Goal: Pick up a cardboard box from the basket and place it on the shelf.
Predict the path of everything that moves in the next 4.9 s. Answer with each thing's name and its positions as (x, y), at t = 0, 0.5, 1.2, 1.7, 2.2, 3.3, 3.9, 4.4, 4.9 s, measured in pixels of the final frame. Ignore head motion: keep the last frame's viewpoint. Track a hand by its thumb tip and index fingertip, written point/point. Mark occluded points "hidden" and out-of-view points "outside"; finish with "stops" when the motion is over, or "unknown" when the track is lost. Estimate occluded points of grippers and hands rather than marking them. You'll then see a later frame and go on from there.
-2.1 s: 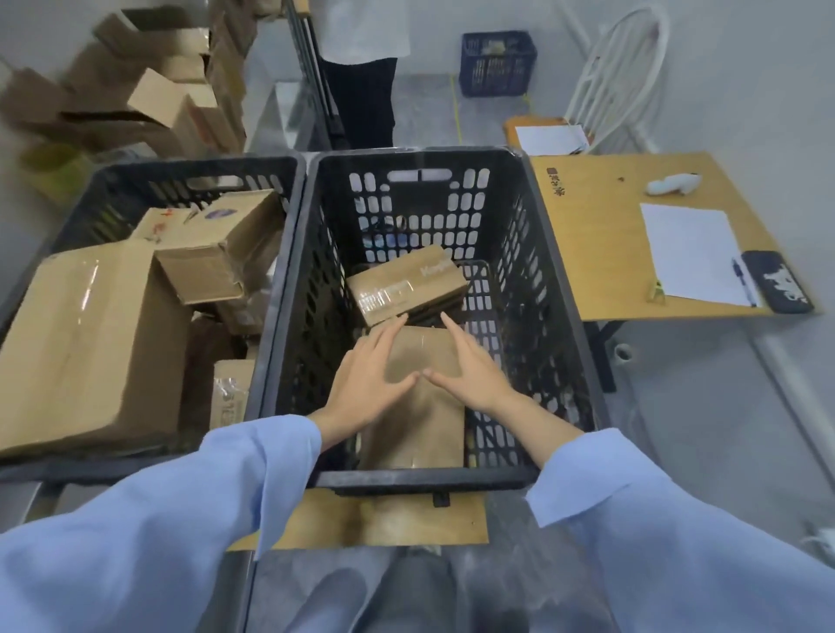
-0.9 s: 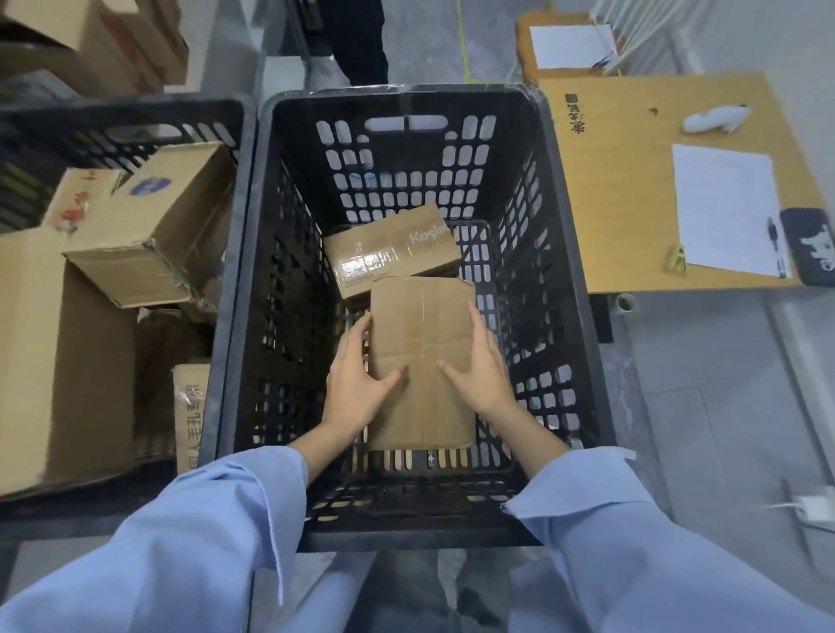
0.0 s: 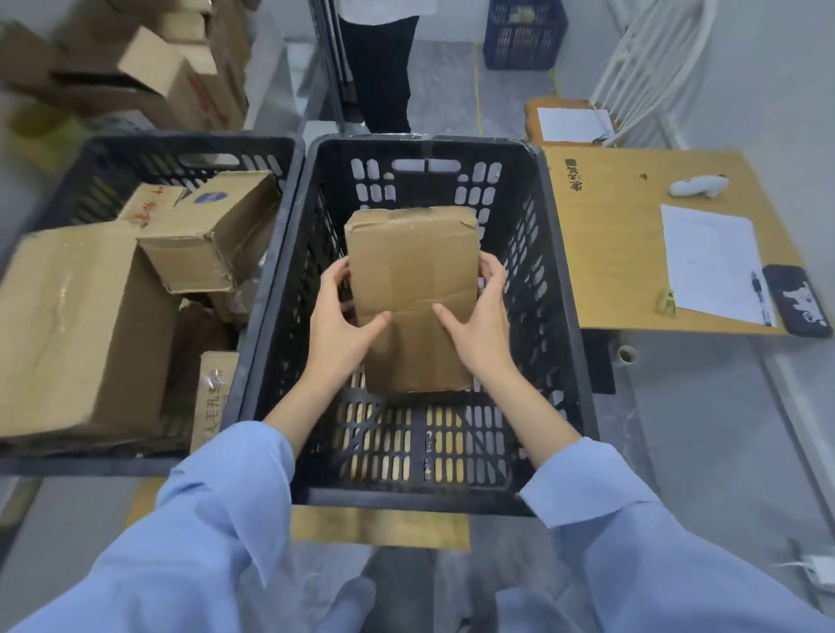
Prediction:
cardboard box with red sticker, labeled 1-4: (415, 298) (426, 349) hidden hidden hidden hidden hidden hidden hidden
left hand: (388, 312)/(351, 258) (376, 349)/(305, 279) outside unknown
right hand: (436, 304)/(482, 251) (457, 318)/(517, 229) outside/(367, 630) outside unknown

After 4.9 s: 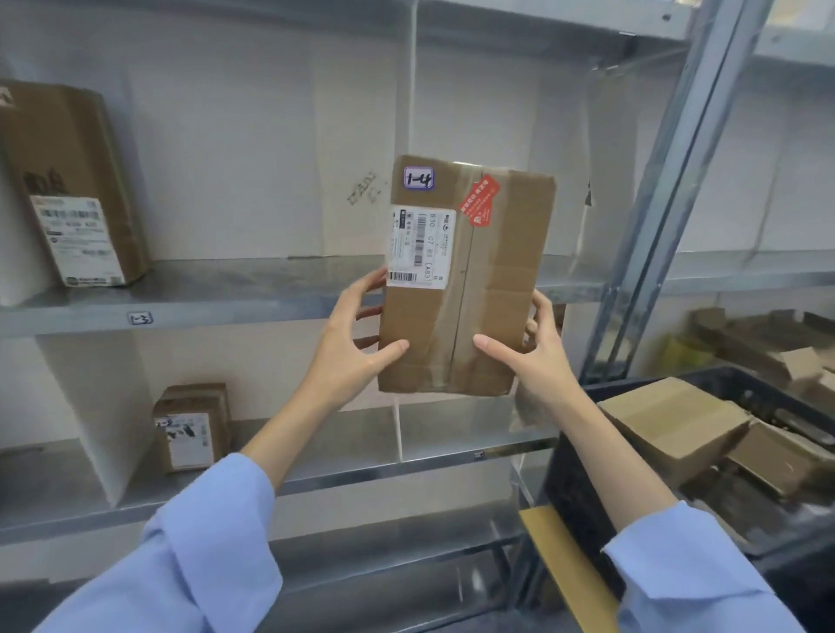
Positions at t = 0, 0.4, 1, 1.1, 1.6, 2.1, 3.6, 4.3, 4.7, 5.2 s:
cardboard box with red sticker, labeled 1-4: (463, 277) (515, 199) (458, 192) (451, 194) stops
left hand: (409, 338)/(388, 265) (384, 253)/(379, 218) (383, 257)/(369, 228) (385, 259)/(370, 226) (390, 263)/(375, 228) (401, 293)/(391, 254) outside outside outside outside
right hand: (475, 338)/(519, 284) (517, 260)/(564, 220) (465, 234)/(493, 198) (459, 234)/(485, 199) (458, 235)/(483, 205) (494, 270)/(512, 242) outside outside outside outside

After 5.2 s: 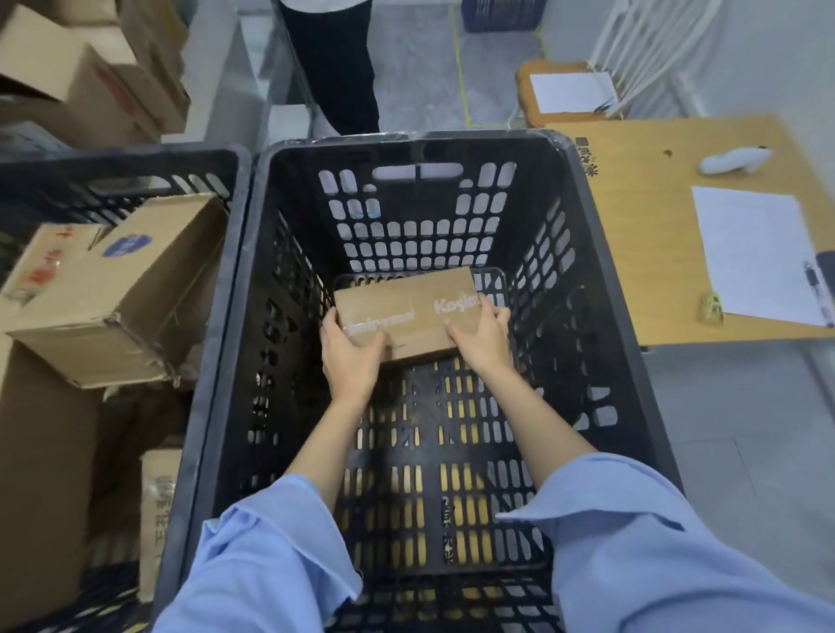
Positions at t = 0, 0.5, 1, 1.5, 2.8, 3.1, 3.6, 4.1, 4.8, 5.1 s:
small Kasimir cardboard box, labeled 2-4: (408, 316) (409, 283) (308, 327) hidden hidden hidden hidden hidden hidden hidden
left hand: (382, 329)/(334, 307) (380, 319)/(311, 271) (239, 392)/outside unknown
right hand: (447, 321)/(480, 293) (457, 274)/(498, 238) (398, 265)/(448, 168) outside unknown

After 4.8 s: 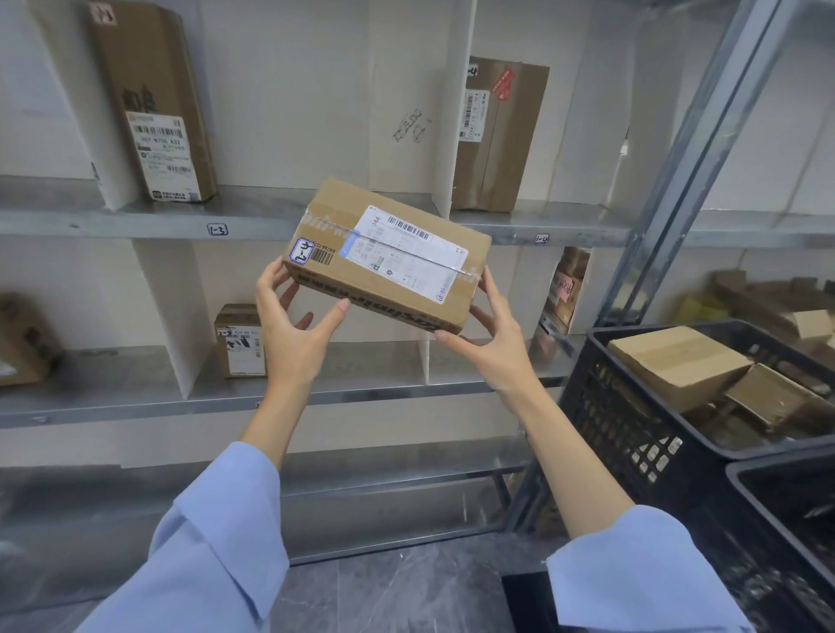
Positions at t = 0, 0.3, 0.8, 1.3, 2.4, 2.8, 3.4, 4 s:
small Kasimir cardboard box, labeled 2-4: (388, 257) (393, 254) (397, 235) (400, 252) (483, 325) (488, 329) (455, 321) (458, 321)
left hand: (345, 301)/(286, 260) (356, 292)/(291, 247) (385, 303)/(328, 245) (388, 325)/(353, 273) (448, 370)/(433, 314) (443, 354)/(433, 322) (417, 347)/(400, 327) (419, 349)/(401, 330)
right hand: (436, 328)/(484, 265) (456, 304)/(483, 269) (434, 327)/(499, 262) (453, 331)/(478, 309) (491, 373)/(518, 325) (502, 363)/(518, 329) (470, 348)/(478, 321) (469, 346)/(479, 319)

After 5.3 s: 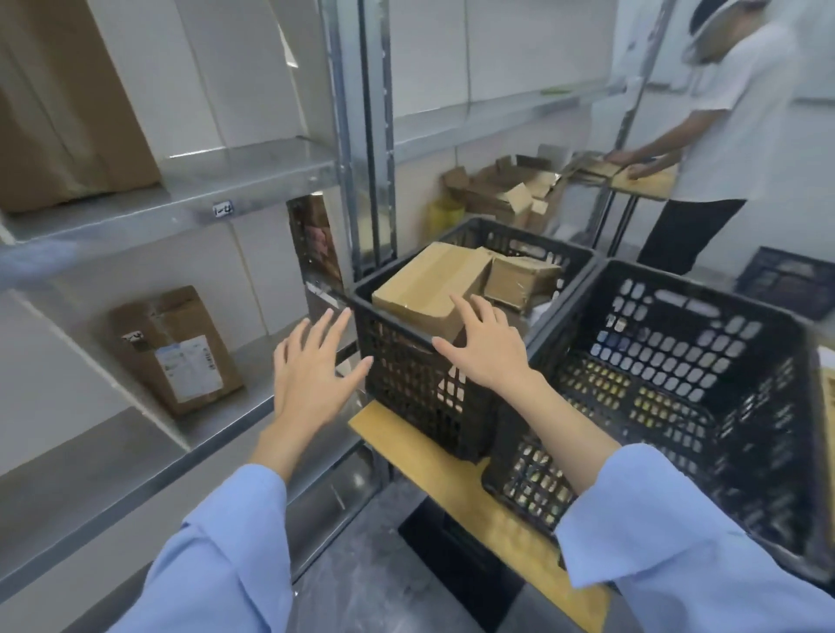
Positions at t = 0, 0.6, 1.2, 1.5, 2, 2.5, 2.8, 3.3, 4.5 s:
large taped cardboard box marked 7786: (433, 287) (433, 287) (439, 301) (440, 300) (451, 275) (443, 260) (402, 267) (317, 309) outside
left hand: (368, 351)/(343, 308) (396, 298)/(382, 261) (398, 309)/(399, 262) (397, 309)/(397, 259) (401, 293)/(397, 241) (411, 281)/(388, 230) (396, 315)/(346, 260) (342, 381)/(273, 326) outside
right hand: (435, 332)/(454, 289) (434, 309)/(462, 270) (414, 322)/(466, 277) (411, 312)/(457, 274) (419, 295)/(471, 254) (451, 286)/(485, 251) (436, 315)/(467, 251) (388, 353)/(399, 272) outside/(79, 437)

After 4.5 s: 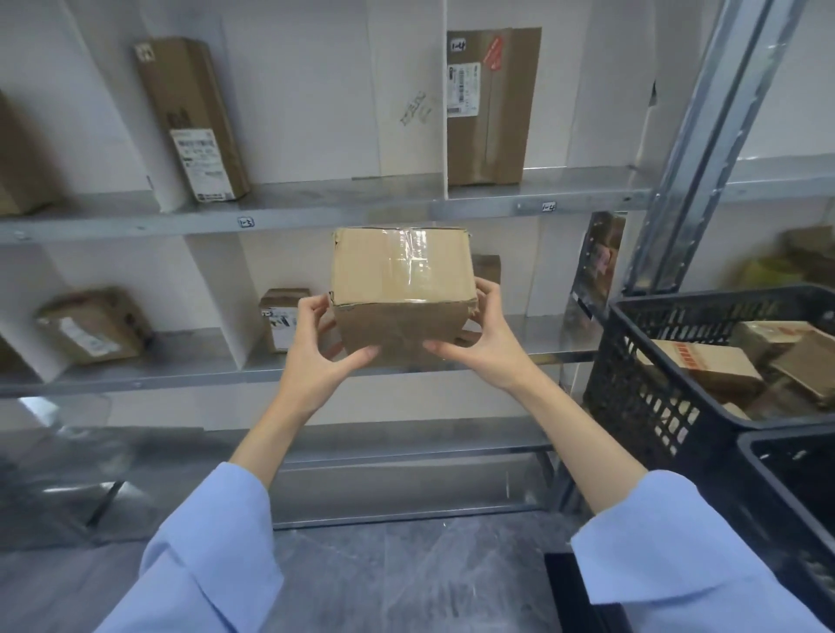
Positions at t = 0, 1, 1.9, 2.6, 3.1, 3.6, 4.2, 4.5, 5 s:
large taped cardboard box marked 7786: (402, 295) (279, 351) (205, 357) (103, 354) outside outside outside outside outside
left hand: (380, 348)/(340, 302) (239, 419)/(205, 341) (169, 461)/(154, 386) (74, 494)/(30, 416) outside outside outside outside outside
right hand: (424, 344)/(460, 280) (325, 416)/(362, 313) (261, 430)/(302, 337) (198, 424)/(236, 329) (42, 393)/(57, 297) outside outside outside outside

